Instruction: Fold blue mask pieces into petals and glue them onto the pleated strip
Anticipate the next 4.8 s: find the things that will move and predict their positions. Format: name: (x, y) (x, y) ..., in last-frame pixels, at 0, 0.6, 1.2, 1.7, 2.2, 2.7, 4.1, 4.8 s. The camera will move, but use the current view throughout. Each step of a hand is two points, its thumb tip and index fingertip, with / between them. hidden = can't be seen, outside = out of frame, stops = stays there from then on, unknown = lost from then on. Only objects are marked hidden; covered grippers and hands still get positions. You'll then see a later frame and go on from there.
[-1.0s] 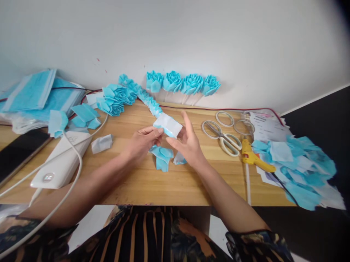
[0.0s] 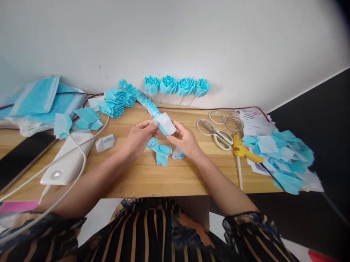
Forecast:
left hand: (161, 123)/(157, 129) (168, 130)/(165, 134) (161, 123)/(158, 128) (163, 126)/(160, 131) (166, 129)/(164, 128) (167, 130)/(166, 128) (167, 132)/(160, 138) (164, 128)/(161, 138)
right hand: (165, 137)/(165, 119) (165, 138)/(166, 116) (172, 131)/(174, 109) (168, 136)/(162, 136) (167, 135)/(163, 137) (169, 132)/(169, 132) (169, 132)/(170, 130) (170, 131)/(172, 129)

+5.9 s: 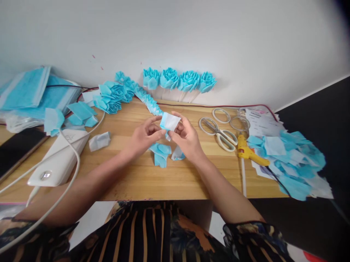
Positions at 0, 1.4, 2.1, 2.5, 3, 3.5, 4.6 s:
blue and white mask piece: (170, 122) (169, 137) (167, 136) stops
left hand: (167, 132)/(165, 126) (168, 138)/(162, 145) (167, 133)/(158, 142) (168, 131)/(158, 142) (164, 129)/(156, 140) (164, 129)/(158, 138) (167, 135)/(162, 138)
right hand: (167, 131)/(171, 113) (173, 129)/(170, 127) (172, 134)/(168, 135) (172, 135)/(167, 136) (168, 129)/(166, 132) (165, 134)/(167, 136) (164, 138)/(170, 141)

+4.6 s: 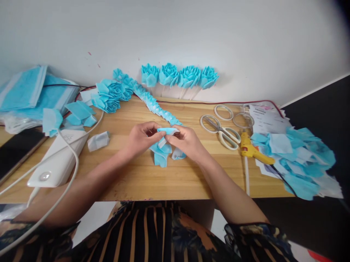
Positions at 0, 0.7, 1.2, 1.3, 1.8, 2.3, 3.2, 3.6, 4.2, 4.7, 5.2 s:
blue and white mask piece: (166, 135) (164, 132) (165, 132) (166, 132) (167, 132) (161, 126) (162, 125) (160, 121) (162, 123) (160, 121) (159, 119)
yellow hot glue gun: (250, 149) (250, 149) (250, 149) (250, 149) (250, 149) (270, 146) (299, 142) (217, 118) (198, 129) (195, 130) (194, 131)
left hand: (166, 134)/(162, 137) (165, 131)/(156, 136) (167, 132)/(159, 136) (167, 130)/(161, 133) (166, 134)/(162, 137) (160, 127)/(153, 135) (162, 125)/(155, 131) (160, 121)/(155, 128) stops
right hand: (164, 137)/(170, 140) (177, 122)/(175, 126) (163, 135)/(164, 117) (164, 135)/(164, 116) (166, 136)/(166, 115) (241, 118)/(242, 97) (275, 146)/(285, 128) (217, 119)/(200, 120) (198, 129)/(187, 112) (194, 130)/(181, 121) (191, 131)/(180, 120)

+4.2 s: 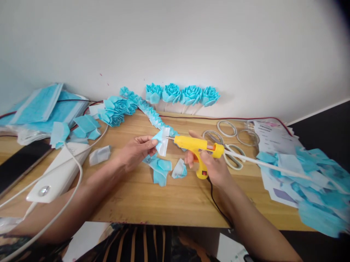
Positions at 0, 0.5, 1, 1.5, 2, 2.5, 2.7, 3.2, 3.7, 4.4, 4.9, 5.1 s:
blue and white mask piece: (162, 140) (160, 139) (160, 137) (159, 137) (159, 137) (158, 137) (157, 136) (154, 133) (166, 144) (175, 148) (172, 152) (174, 152)
yellow hot glue gun: (198, 149) (195, 149) (194, 150) (193, 152) (193, 153) (194, 152) (193, 152) (191, 154) (192, 143) (190, 147) (187, 148) (187, 148)
left hand: (160, 141)/(156, 147) (158, 139)/(154, 146) (158, 140)/(156, 146) (158, 140)/(157, 145) (158, 139)/(156, 145) (157, 139)/(157, 144) (157, 138)/(157, 143) (155, 134)/(152, 142) (167, 147)/(160, 154) (168, 147)/(170, 146) (169, 147)/(162, 155) (171, 149)/(163, 158)
right hand: (198, 150)/(188, 131) (194, 151)/(181, 139) (191, 152)/(181, 138) (190, 154)/(179, 138) (190, 153)/(180, 139) (189, 153)/(179, 140) (189, 153)/(181, 136) (184, 162)/(183, 135) (179, 151)/(187, 128) (174, 156)/(183, 128) (172, 157)/(180, 129) (172, 156)/(180, 129)

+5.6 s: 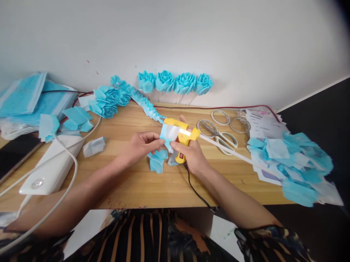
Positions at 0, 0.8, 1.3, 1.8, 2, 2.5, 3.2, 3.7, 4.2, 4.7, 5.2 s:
blue and white mask piece: (169, 136) (161, 130) (167, 136) (170, 135) (168, 137) (168, 139) (170, 139) (166, 143) (162, 145) (162, 144) (164, 143)
yellow hot glue gun: (184, 134) (200, 139) (205, 145) stops
left hand: (168, 141)/(161, 147) (160, 135)/(154, 142) (164, 142)/(156, 148) (163, 138)/(162, 131) (163, 141)/(157, 143) (164, 142)/(158, 145) (158, 131)/(159, 131) (163, 140)/(161, 144) stops
right hand: (169, 142)/(176, 118) (204, 146)/(199, 123) (170, 144)/(169, 115) (166, 140)/(166, 114) (167, 143)/(165, 117) (192, 135)/(186, 120) (174, 133)/(175, 133) (170, 137)/(169, 135) (171, 140)/(165, 145) (171, 141)/(164, 146) (165, 142)/(163, 124)

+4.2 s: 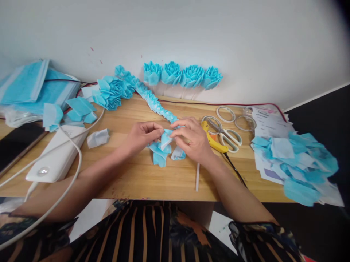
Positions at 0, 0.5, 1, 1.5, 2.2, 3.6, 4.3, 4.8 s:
blue and white mask piece: (167, 139) (167, 138) (169, 137) (168, 140) (165, 133) (167, 128) (168, 132) (166, 131)
yellow hot glue gun: (212, 140) (212, 140) (212, 140) (212, 140) (212, 140) (206, 134) (202, 137) (196, 142)
left hand: (166, 131)/(162, 136) (167, 131)/(162, 136) (167, 132)/(163, 137) (168, 138)/(167, 139) (162, 133)/(160, 135) (165, 126)/(158, 130) (166, 128)/(162, 131) (165, 127)/(157, 134)
right hand: (176, 134)/(170, 139) (176, 136)/(169, 140) (170, 136)/(168, 117) (171, 140)/(167, 119) unknown

